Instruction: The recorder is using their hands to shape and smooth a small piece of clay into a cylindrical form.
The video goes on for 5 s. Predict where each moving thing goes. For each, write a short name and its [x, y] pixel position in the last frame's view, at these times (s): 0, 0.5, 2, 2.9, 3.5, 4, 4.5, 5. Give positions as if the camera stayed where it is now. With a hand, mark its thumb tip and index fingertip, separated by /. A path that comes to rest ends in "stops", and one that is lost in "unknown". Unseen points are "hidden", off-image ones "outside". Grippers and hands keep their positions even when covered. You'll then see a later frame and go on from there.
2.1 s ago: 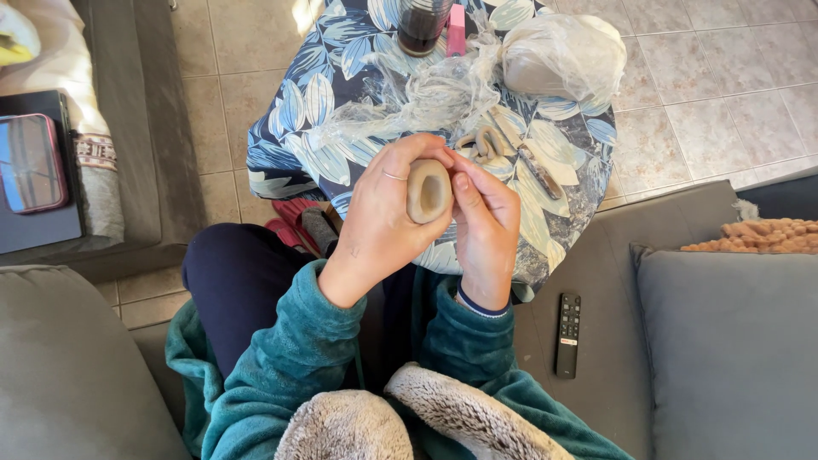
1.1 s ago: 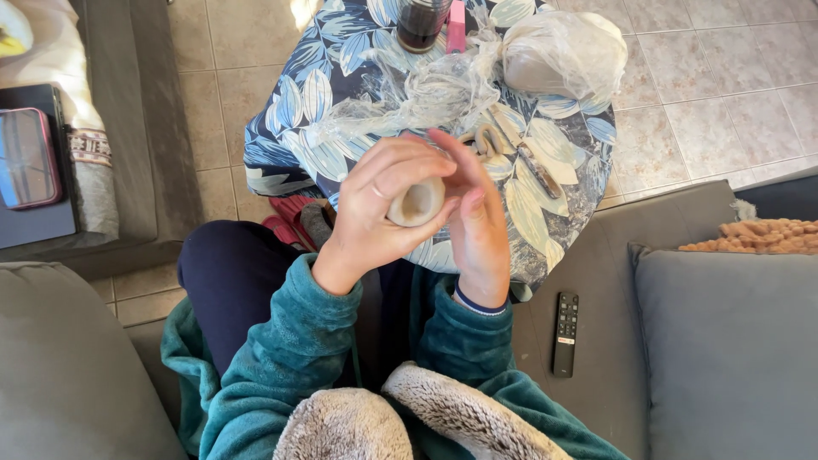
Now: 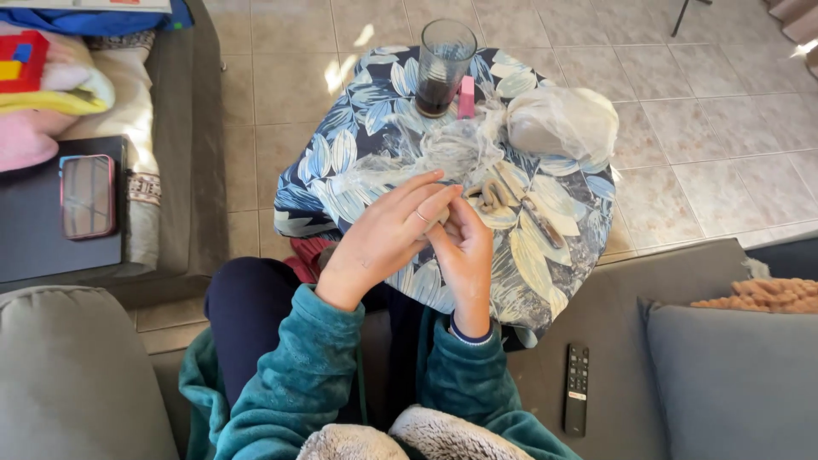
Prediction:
small hollow clay pot: [438, 217] [444, 217] [468, 229] [449, 230] [462, 221] [444, 224] [422, 229] [427, 235]
left hand: [431, 227]/[457, 186] [436, 228]/[458, 179] [468, 236]/[470, 187] [434, 225]/[445, 192] [441, 235]/[446, 171] [437, 238]/[447, 197] [402, 223]/[425, 199] [412, 227]/[432, 212]
right hand: [428, 219]/[437, 191] [435, 221]/[437, 202] [509, 216]/[483, 206] [483, 211]/[456, 208] [498, 201]/[476, 198] [483, 189]/[444, 188] [460, 192]/[422, 189] [451, 194]/[424, 193]

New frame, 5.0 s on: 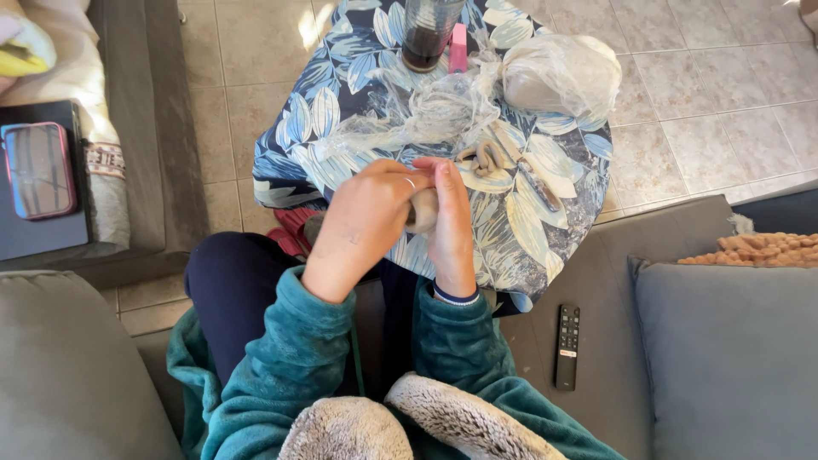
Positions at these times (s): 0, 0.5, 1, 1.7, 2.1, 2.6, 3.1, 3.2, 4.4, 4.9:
small hollow clay pot: [423, 210] [443, 208] [459, 219] [418, 169] [433, 181] [437, 177] [395, 186] [364, 179] [376, 195] [384, 200]
left hand: [408, 203]/[429, 186] [429, 212]/[447, 187] [446, 252]/[463, 147] [432, 192]/[423, 144] [420, 188]/[429, 144] [417, 206]/[436, 141] [377, 143]/[396, 142] [344, 138]/[358, 145] [355, 171]/[358, 149] [362, 184]/[361, 146]
right hand: [448, 165]/[419, 164] [454, 167]/[438, 167] [524, 191]/[521, 134] [462, 172]/[437, 147] [431, 184]/[439, 150] [440, 178]/[443, 155] [413, 202]/[421, 139] [401, 207]/[409, 146] [400, 205]/[406, 150] [390, 202]/[393, 166]

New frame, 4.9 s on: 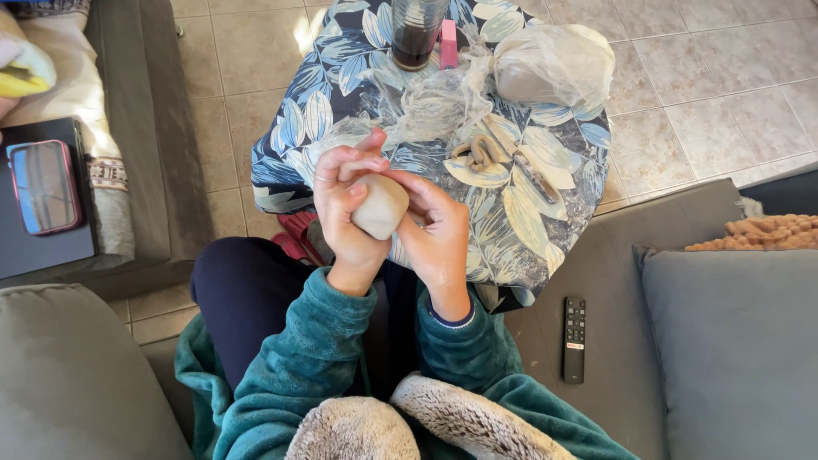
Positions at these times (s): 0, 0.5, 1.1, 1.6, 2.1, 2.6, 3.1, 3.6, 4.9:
small hollow clay pot: [380, 206] [351, 190] [383, 195] [375, 191] [346, 181] [375, 197] [389, 205] [379, 198] [397, 188]
left hand: [356, 191]/[354, 154] [323, 165]/[324, 146] [359, 171]/[370, 152] [358, 163]/[363, 151] [314, 151]/[327, 141] [348, 160]/[364, 161] [363, 171]/[396, 177] [351, 165]/[373, 118] [337, 152]/[391, 120]
right hand: [386, 207]/[387, 171] [384, 200]/[390, 157] [398, 195]/[405, 157] [395, 193]/[392, 160] [388, 192]/[397, 154] [405, 185]/[418, 147] [401, 207]/[416, 152] [386, 203]/[398, 147] [418, 182]/[424, 163]

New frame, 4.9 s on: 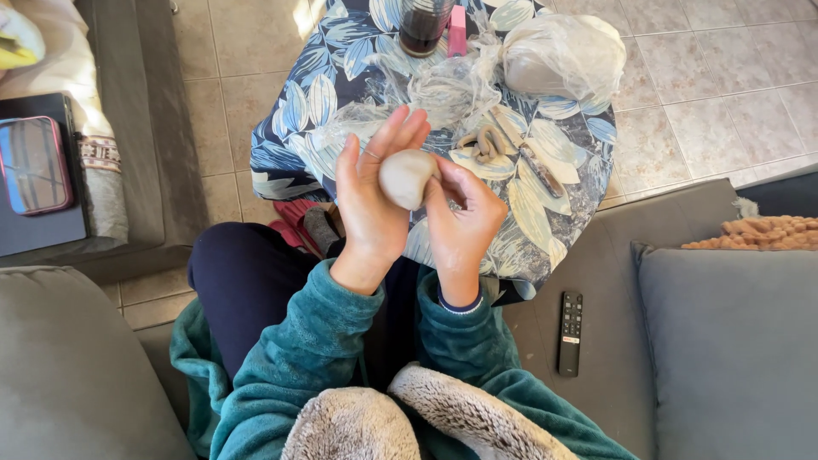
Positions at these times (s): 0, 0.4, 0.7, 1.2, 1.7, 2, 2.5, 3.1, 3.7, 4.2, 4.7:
small hollow clay pot: [408, 178] [426, 174] [368, 175] [390, 195] [409, 212] [402, 210] [365, 185] [394, 200] [401, 192] [377, 194] [406, 174]
left hand: [349, 138]/[404, 108] [394, 168]/[414, 135] [321, 143]/[364, 142] [345, 162]/[398, 164] [381, 194]/[420, 187] [366, 187]/[417, 185] [302, 140]/[350, 159] [352, 140]/[405, 150] [356, 162]/[404, 144] [320, 141]/[366, 167] [352, 160]/[396, 136]
right hand: [430, 172]/[436, 153] [437, 174]/[457, 145] [424, 195]/[434, 161] [396, 208]/[407, 159] [416, 202]/[419, 179] [419, 205]/[421, 175] [404, 195]/[417, 147] [398, 207]/[401, 166] [410, 195]/[403, 163] [395, 200]/[393, 168] [424, 172]/[421, 163]

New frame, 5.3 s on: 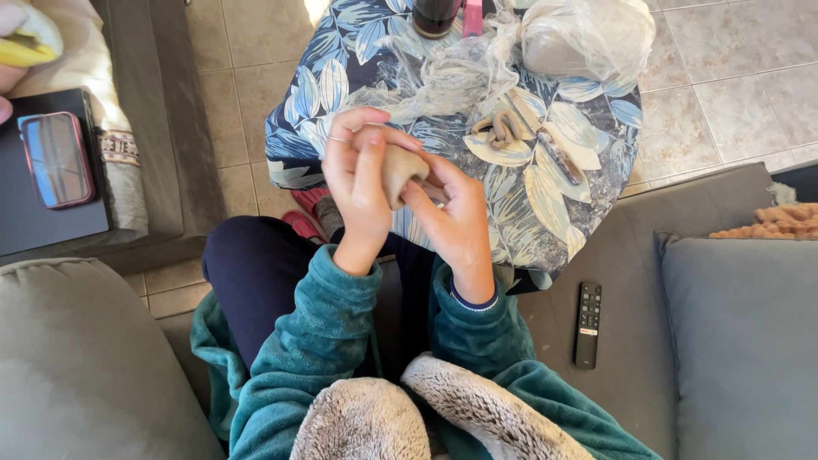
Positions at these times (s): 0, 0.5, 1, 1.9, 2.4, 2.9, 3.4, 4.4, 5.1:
small hollow clay pot: [401, 174] [412, 186] [409, 187] [399, 203] [392, 195] [372, 179] [382, 168] [394, 192] [432, 181]
left hand: [371, 132]/[381, 118] [389, 146]/[406, 135] [384, 145]/[406, 147] [365, 171]/[402, 169] [354, 150]/[398, 172] [330, 126]/[358, 143] [339, 122]/[360, 133] [380, 133]/[391, 129] [398, 132]/[425, 115]
right hand: [406, 185]/[407, 155] [416, 189]/[415, 173] [411, 192]/[405, 156] [403, 205]/[396, 211] [397, 206]/[390, 213] [408, 191]/[393, 200] [416, 178]/[414, 139] [414, 189]/[400, 161] [462, 176]/[456, 151]

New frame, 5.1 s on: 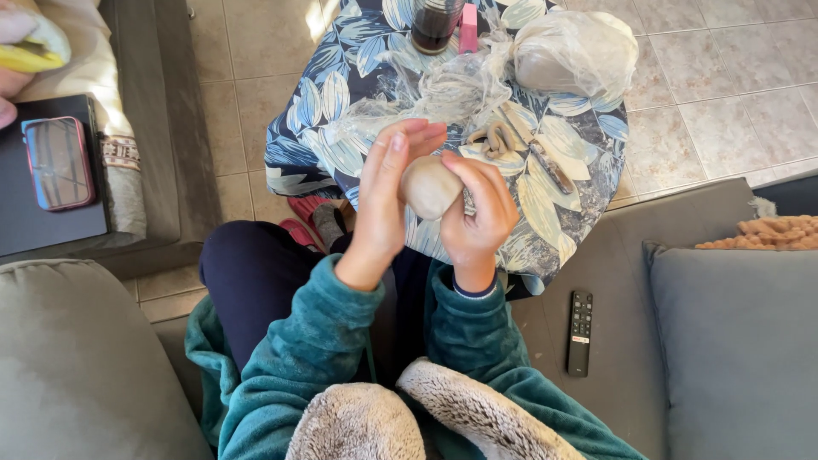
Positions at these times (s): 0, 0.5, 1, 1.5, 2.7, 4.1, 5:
small hollow clay pot: [429, 187] [415, 190] [424, 198] [429, 192] [422, 183] [399, 176] [314, 168]
left hand: [397, 139]/[423, 123] [408, 151]/[410, 124] [419, 157]/[363, 99] [413, 159]/[413, 122] [400, 149]/[391, 104] [377, 139]/[384, 135] [260, 148]/[287, 138]
right hand: [458, 182]/[452, 157] [414, 203]/[417, 143] [432, 186]/[430, 155] [435, 182]/[434, 156] [419, 173]/[418, 150] [420, 200]/[424, 141] [327, 236]/[314, 194]

